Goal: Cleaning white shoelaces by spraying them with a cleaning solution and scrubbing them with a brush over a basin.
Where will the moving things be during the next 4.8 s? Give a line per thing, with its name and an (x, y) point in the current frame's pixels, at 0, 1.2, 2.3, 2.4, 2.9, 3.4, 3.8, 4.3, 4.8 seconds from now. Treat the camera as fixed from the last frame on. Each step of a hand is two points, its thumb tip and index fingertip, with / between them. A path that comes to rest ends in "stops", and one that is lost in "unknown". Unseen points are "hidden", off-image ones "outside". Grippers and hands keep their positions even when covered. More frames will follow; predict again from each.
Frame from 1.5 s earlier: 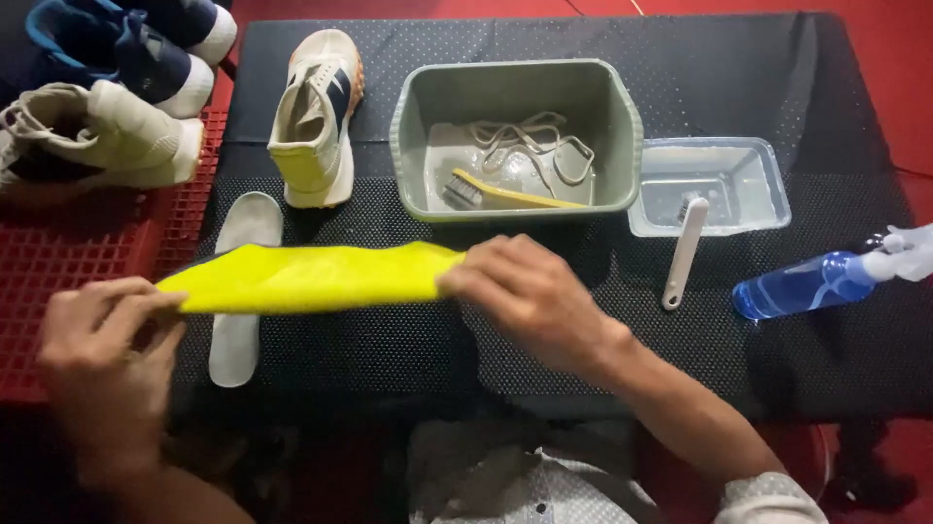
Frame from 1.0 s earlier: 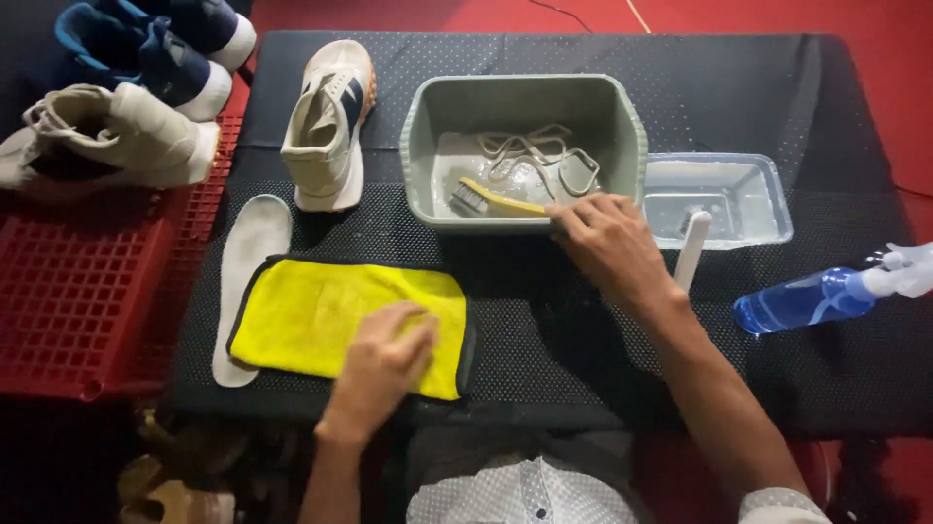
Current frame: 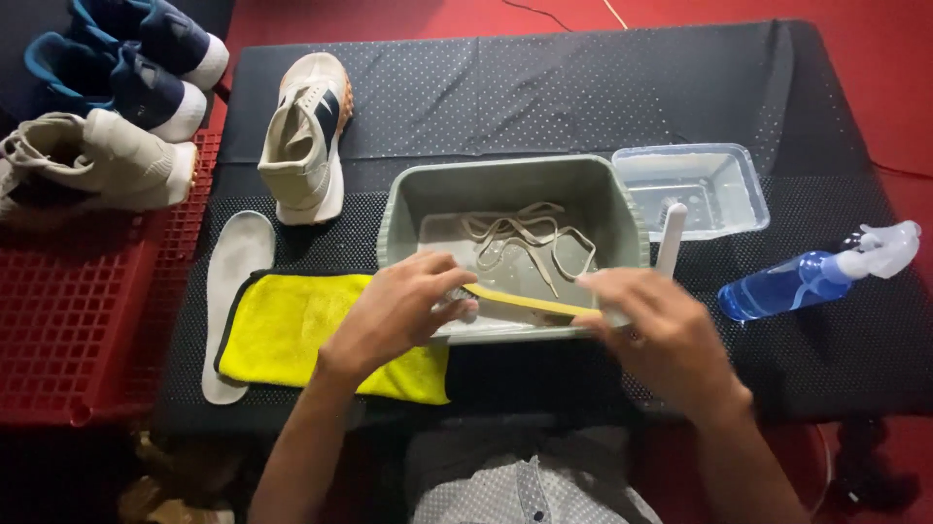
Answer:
white shoelaces: (528, 242) (539, 220) (503, 234) (504, 232) (517, 229) (541, 242) (542, 250) (531, 267) (528, 265)
blue spray bottle: (806, 279) (806, 279) (806, 279) (806, 279) (806, 279) (806, 279) (806, 279) (799, 289) (758, 295)
left hand: (465, 304)/(473, 288) (519, 210)/(512, 206) (479, 209)/(489, 202) (466, 194)/(470, 191) (485, 199)/(493, 191) (481, 258)/(497, 231) (494, 262)/(480, 265) (521, 271)/(518, 237) (518, 262)/(499, 254)
right hand: (580, 313)/(578, 287) (674, 288)/(674, 284) (531, 248)/(534, 249) (549, 251)/(545, 254) (558, 244)/(548, 210) (796, 260)/(920, 272) (770, 264)/(925, 240) (798, 268)/(860, 241) (733, 273)/(767, 232)

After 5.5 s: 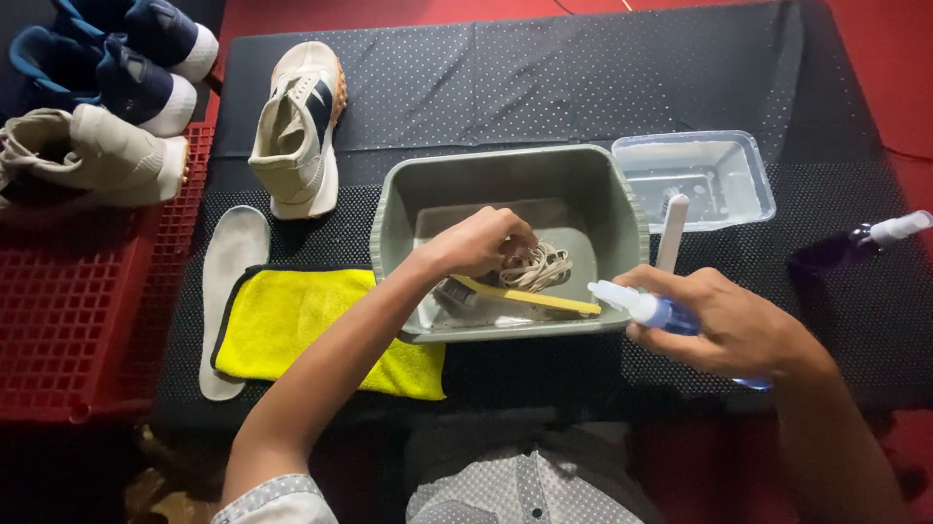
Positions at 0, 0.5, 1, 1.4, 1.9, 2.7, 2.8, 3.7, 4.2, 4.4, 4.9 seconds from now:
white shoelaces: (534, 266) (535, 266) (532, 264) (533, 263) (533, 264) (537, 270) (528, 267) (511, 252) (509, 232) (503, 238) (499, 256)
yellow scrub brush: (519, 297) (519, 297) (519, 297) (519, 297) (519, 297) (519, 297) (519, 297) (519, 297) (496, 290) (514, 268) (557, 216)
blue spray bottle: (678, 320) (689, 316) (682, 320) (676, 314) (674, 333) (797, 274) (799, 276) (808, 277) stops
left hand: (499, 254)/(529, 251) (507, 254)/(523, 256) (518, 240)/(527, 232) (507, 221)/(514, 228) (511, 224)/(525, 222) (516, 254)/(519, 251) (517, 258)/(525, 250) (506, 281)/(507, 271) (493, 268)/(492, 257) (492, 231)/(493, 228) (481, 209)/(491, 191)
right hand: (630, 334)/(605, 304) (643, 326)/(621, 295) (630, 327)/(619, 308) (627, 315)/(607, 280) (621, 347)/(597, 318) (765, 243)/(848, 205) (764, 247)/(852, 210) (573, 301)/(556, 290) (529, 293)/(515, 278) (561, 289)/(535, 270) (590, 272)/(573, 208)

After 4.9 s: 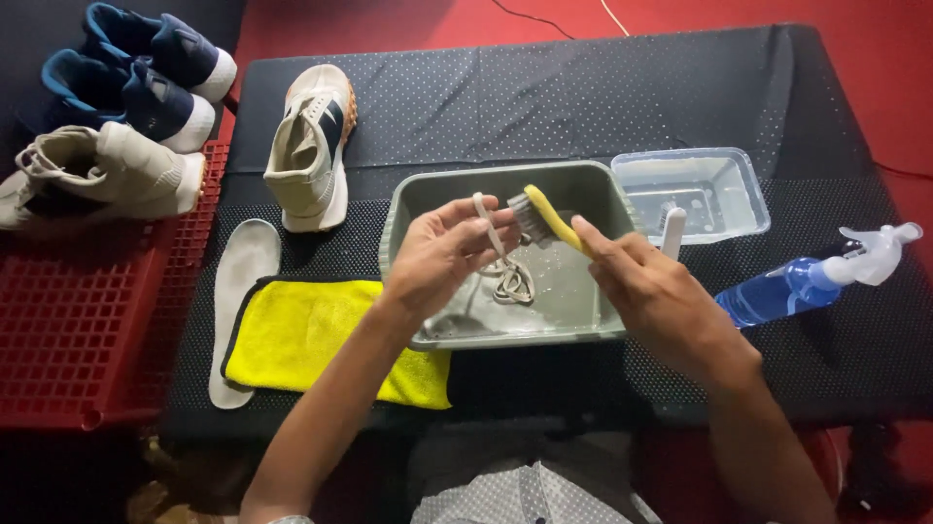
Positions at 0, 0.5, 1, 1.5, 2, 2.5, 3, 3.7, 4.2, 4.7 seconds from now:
white shoelaces: (506, 266) (500, 268) (510, 275) (518, 284) (513, 282) (514, 276) (509, 270) (515, 278) (509, 269) (511, 263)
yellow scrub brush: (561, 229) (543, 250) (537, 244) (527, 244) (517, 247) (536, 254) (544, 262) (535, 232) (551, 254) (568, 264)
left hand: (488, 221)/(498, 205) (446, 210)/(458, 206) (473, 228)/(485, 220) (488, 233)/(494, 213) (467, 217)/(491, 208) (453, 202)/(474, 189) (465, 202)/(484, 187) (483, 200)/(503, 190) (465, 192)/(488, 175) (463, 193)/(488, 177)
right hand: (593, 281)/(576, 220) (564, 295)/(551, 237) (563, 287)/(542, 239) (553, 278)/(529, 232) (541, 283)/(517, 240) (558, 290)/(531, 247) (567, 298)/(543, 253) (553, 270)/(531, 224) (573, 293)/(548, 246) (593, 303)/(568, 257)

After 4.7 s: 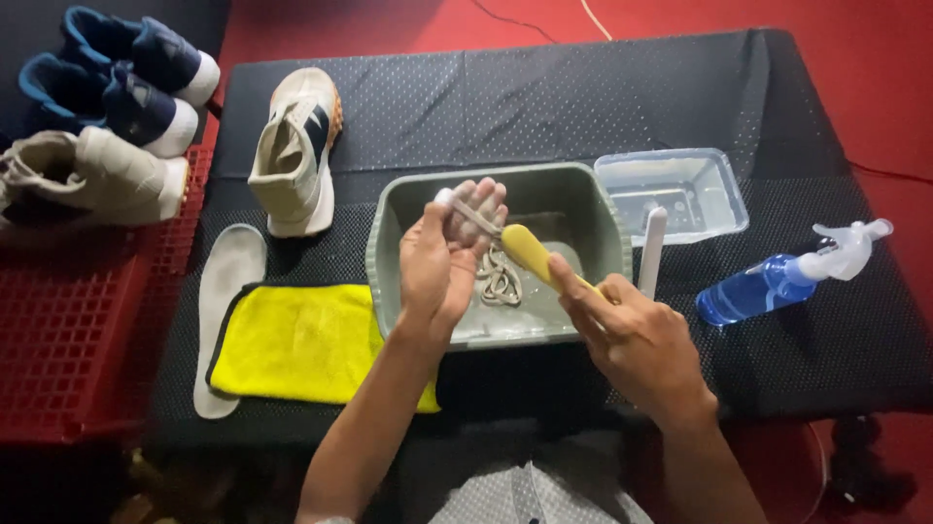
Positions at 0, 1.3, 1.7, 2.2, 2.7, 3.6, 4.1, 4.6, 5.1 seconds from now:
white shoelaces: (496, 268) (499, 274) (493, 274) (495, 278) (498, 274) (495, 277) (503, 277) (507, 276) (510, 282)
yellow scrub brush: (551, 268) (546, 264) (546, 265) (542, 258) (547, 246) (547, 249) (540, 239) (523, 230) (510, 239)
left hand: (447, 199)/(473, 184) (455, 209)/(478, 191) (450, 209)/(473, 192) (461, 215)/(473, 194) (457, 209)/(479, 196) (453, 208)/(476, 196) (462, 221)/(481, 210) (468, 226)/(486, 214) (471, 226)/(501, 207)
right hand: (576, 306)/(551, 262) (571, 305)/(545, 256) (571, 308)/(544, 258) (571, 303)/(540, 259) (572, 288)/(548, 242) (576, 292)/(551, 242) (566, 283)/(542, 229) (545, 270)/(523, 220) (533, 283)/(520, 231)

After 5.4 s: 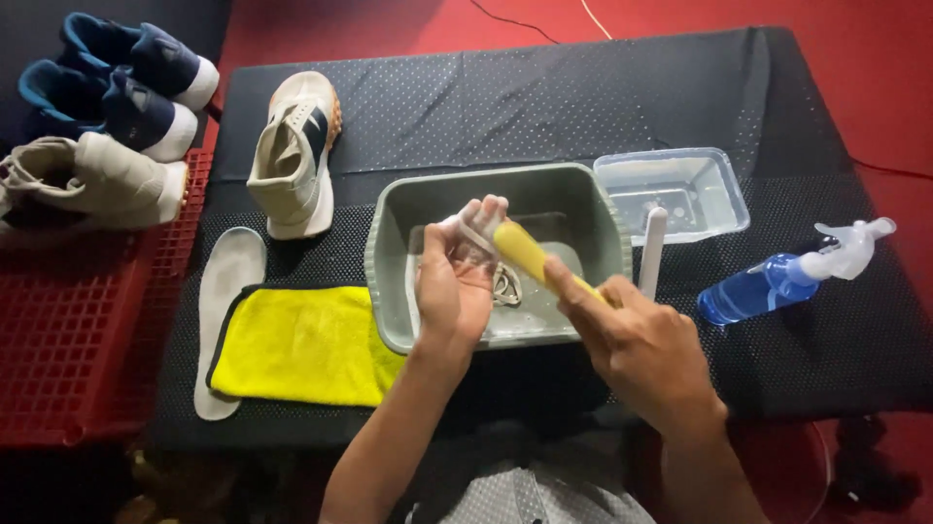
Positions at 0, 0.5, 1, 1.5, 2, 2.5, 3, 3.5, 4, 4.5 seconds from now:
white shoelaces: (501, 274) (514, 277) (508, 253) (508, 266) (520, 285) (521, 285) (514, 285) (506, 279) (514, 271) (512, 267)
yellow scrub brush: (545, 266) (547, 258) (541, 238) (566, 267) (529, 237) (530, 244) (536, 264) (544, 280) (550, 248) (564, 259)
left hand: (444, 219)/(478, 202) (481, 220)/(504, 204) (486, 219)/(525, 209) (464, 208)/(490, 200) (476, 217)/(519, 203) (474, 214)/(512, 200) (466, 218)/(500, 203) (450, 213)/(487, 199) (467, 211)/(482, 204) (464, 219)/(492, 201)
right hand: (564, 314)/(552, 259) (571, 306)/(557, 256) (558, 288)/(553, 237) (583, 314)/(573, 264) (543, 286)/(533, 234) (547, 293)/(537, 239) (555, 311)/(542, 258) (566, 328)/(549, 276) (568, 300)/(560, 249) (582, 311)/(572, 252)

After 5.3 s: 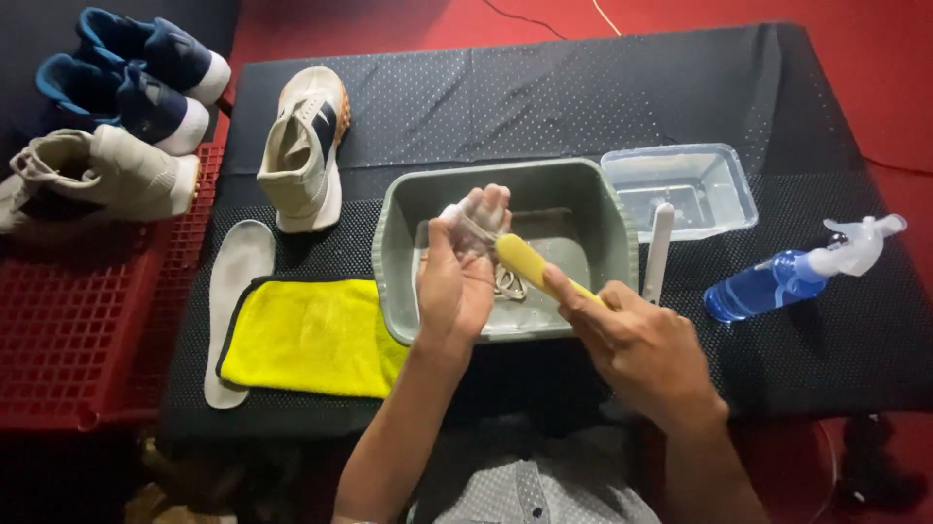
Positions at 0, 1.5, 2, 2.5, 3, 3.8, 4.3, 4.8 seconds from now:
white shoelaces: (504, 275) (512, 253) (518, 280) (513, 281) (512, 256) (508, 267) (502, 258) (496, 241)
yellow scrub brush: (544, 274) (531, 229) (524, 250) (537, 257) (537, 225) (553, 255) (555, 286) (552, 279)
left hand: (440, 213)/(473, 189) (497, 223)/(532, 203) (474, 217)/(513, 202) (466, 204)/(498, 188) (481, 220)/(490, 213) (464, 213)/(492, 191) (477, 212)/(500, 197) (474, 203)/(505, 183)
right hand: (575, 313)/(545, 273) (555, 278)/(543, 227) (545, 301)/(530, 247) (557, 308)/(541, 256) (557, 281)/(554, 233) (575, 309)/(562, 256) (581, 335)/(562, 282) (574, 331)/(558, 278)

